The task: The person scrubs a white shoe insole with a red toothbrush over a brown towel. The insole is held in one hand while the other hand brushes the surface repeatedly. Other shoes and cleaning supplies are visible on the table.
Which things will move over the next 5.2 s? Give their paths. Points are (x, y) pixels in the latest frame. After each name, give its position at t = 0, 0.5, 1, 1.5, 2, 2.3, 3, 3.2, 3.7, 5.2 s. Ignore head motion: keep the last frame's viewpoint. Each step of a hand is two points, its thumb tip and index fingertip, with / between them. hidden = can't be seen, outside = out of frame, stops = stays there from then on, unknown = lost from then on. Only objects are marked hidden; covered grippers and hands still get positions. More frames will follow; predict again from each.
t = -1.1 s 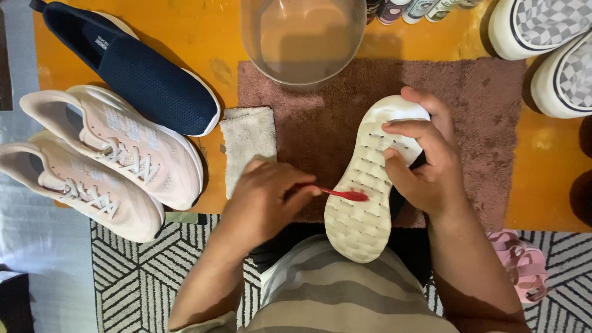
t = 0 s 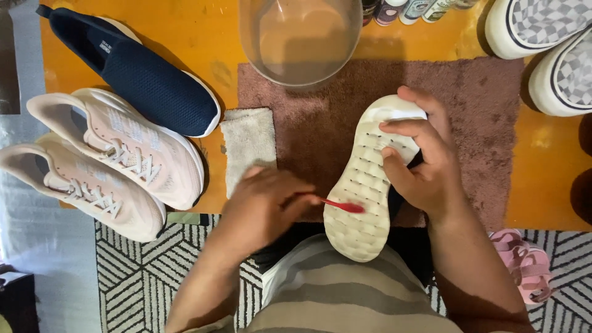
red toothbrush: (327, 203) (339, 215) (339, 220) (340, 224) (328, 218) (315, 212) (318, 206) (320, 210) (324, 210) (335, 217)
left hand: (317, 203)/(317, 193) (327, 213)/(328, 204) (325, 215)/(325, 208) (326, 220)/(325, 210) (318, 219)/(316, 208) (303, 212)/(305, 202) (308, 205)/(309, 196) (308, 210)/(309, 199) (312, 207)/(313, 197) (326, 217)/(322, 209)

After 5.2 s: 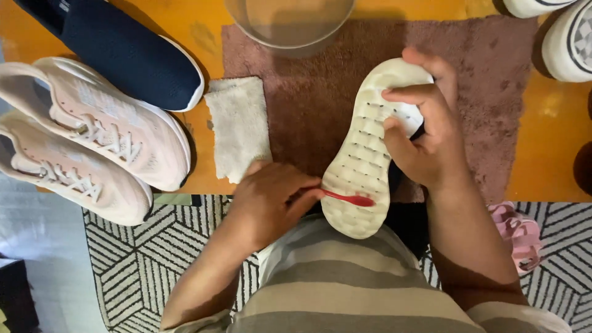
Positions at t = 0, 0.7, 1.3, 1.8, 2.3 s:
red toothbrush: (334, 195) (292, 176) (277, 160) (255, 132) (248, 129)
dark shoe with white textured sole: (372, 148) (370, 146) (369, 155) (364, 160) (377, 145)
left hand: (324, 196)/(320, 187) (285, 180)/(277, 168) (268, 175)/(273, 174) (247, 147)/(250, 167) (241, 145)/(258, 149)
right hand: (390, 114)/(387, 96) (389, 114)/(385, 95) (385, 164)/(364, 125) (399, 169)/(327, 148) (420, 181)/(395, 108)

